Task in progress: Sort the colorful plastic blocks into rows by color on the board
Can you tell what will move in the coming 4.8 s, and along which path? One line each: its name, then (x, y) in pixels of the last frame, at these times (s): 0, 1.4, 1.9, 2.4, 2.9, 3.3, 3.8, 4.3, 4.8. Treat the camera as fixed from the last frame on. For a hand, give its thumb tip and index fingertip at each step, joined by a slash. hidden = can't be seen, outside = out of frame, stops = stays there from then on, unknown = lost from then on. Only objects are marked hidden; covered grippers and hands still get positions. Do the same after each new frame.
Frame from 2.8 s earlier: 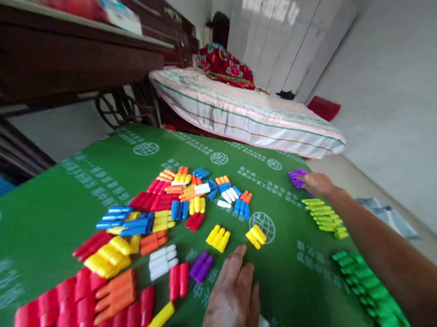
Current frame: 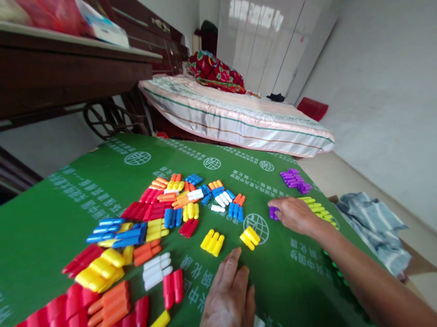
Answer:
purple plastic block: (274, 213) (298, 174) (294, 176) stops
left hand: (243, 282)/(249, 271) (244, 284)/(250, 273) (246, 286)/(249, 271) (253, 297)/(256, 281) (246, 265)/(248, 267) (233, 258)/(236, 261) (168, 251)/(186, 262) unknown
right hand: (278, 212)/(270, 212) (299, 179)/(300, 178) unknown

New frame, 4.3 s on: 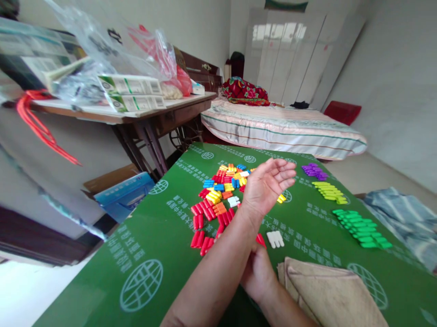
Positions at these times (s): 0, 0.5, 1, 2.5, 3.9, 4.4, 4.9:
left hand: (273, 161)/(286, 165) (254, 170)/(262, 176) (195, 245)/(194, 239) (196, 263)/(199, 246) (194, 182)/(186, 178) (195, 176)/(187, 176) (196, 175)/(188, 176)
right hand: (241, 239)/(233, 240) (242, 235)/(239, 237) (241, 255)/(237, 262) (233, 291)/(224, 294) unknown

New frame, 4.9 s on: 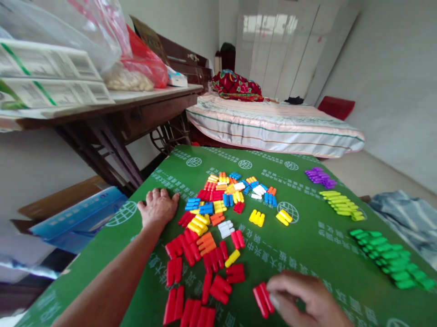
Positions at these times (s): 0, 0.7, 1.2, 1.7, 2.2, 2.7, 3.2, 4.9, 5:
yellow two-prong block: (284, 217) (285, 201) (294, 180) (292, 176) (293, 172) stops
yellow three-prong block: (257, 218) (257, 218) (257, 218) (257, 218) (257, 218) (257, 218) (257, 212) hidden (293, 174)

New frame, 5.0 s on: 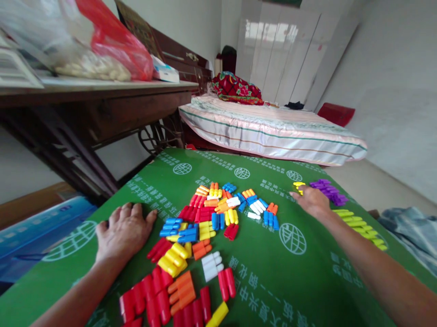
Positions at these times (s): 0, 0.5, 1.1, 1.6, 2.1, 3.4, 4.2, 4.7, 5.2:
yellow plastic block: (223, 203) (223, 203) (222, 206) (269, 203) (308, 201) hidden (309, 198) stops
yellow three-prong block: (231, 217) (231, 217) (231, 217) (231, 217) (231, 217) (231, 217) (234, 219) (290, 201) (313, 201)
right hand: (290, 193)/(296, 194) (228, 206)/(226, 207) (223, 206)/(223, 205) (245, 197)/(248, 199) (311, 203)/(312, 205) (290, 202)/(288, 201) (237, 227)/(235, 218) (286, 204)/(290, 202) (309, 203)/(315, 206)

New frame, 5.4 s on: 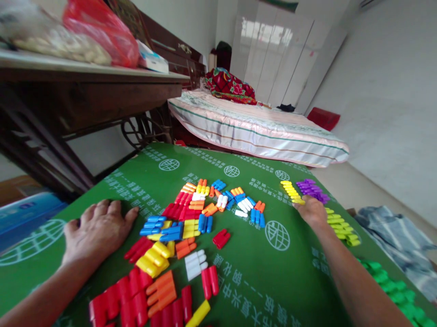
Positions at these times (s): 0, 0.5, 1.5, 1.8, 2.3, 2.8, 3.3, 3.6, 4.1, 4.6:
yellow three-prong block: (203, 190) (203, 190) (203, 190) (203, 190) (203, 192) (205, 185) (251, 200) (278, 208) (282, 208) (292, 186)
right hand: (295, 203)/(300, 204) (295, 202)/(303, 198) (231, 229)/(231, 226) (227, 227)/(226, 224) (208, 197)/(201, 196) (212, 186)/(205, 181) (283, 207)/(277, 203) (276, 211)/(279, 202) (281, 212)/(288, 216) (290, 187)/(298, 192)

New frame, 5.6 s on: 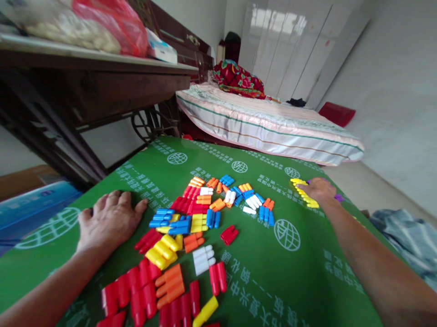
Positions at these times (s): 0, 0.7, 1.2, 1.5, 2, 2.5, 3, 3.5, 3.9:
yellow three-prong block: (199, 223) (199, 223) (199, 225) (216, 225) (255, 245) (273, 225) (308, 190) stops
right hand: (297, 184)/(310, 189) (205, 230)/(203, 230) (208, 231)/(199, 230) (222, 227)/(213, 222) (258, 250)/(259, 244) (272, 232)/(276, 224) (306, 194)/(313, 199) (304, 194)/(314, 199) (308, 190)/(314, 192)

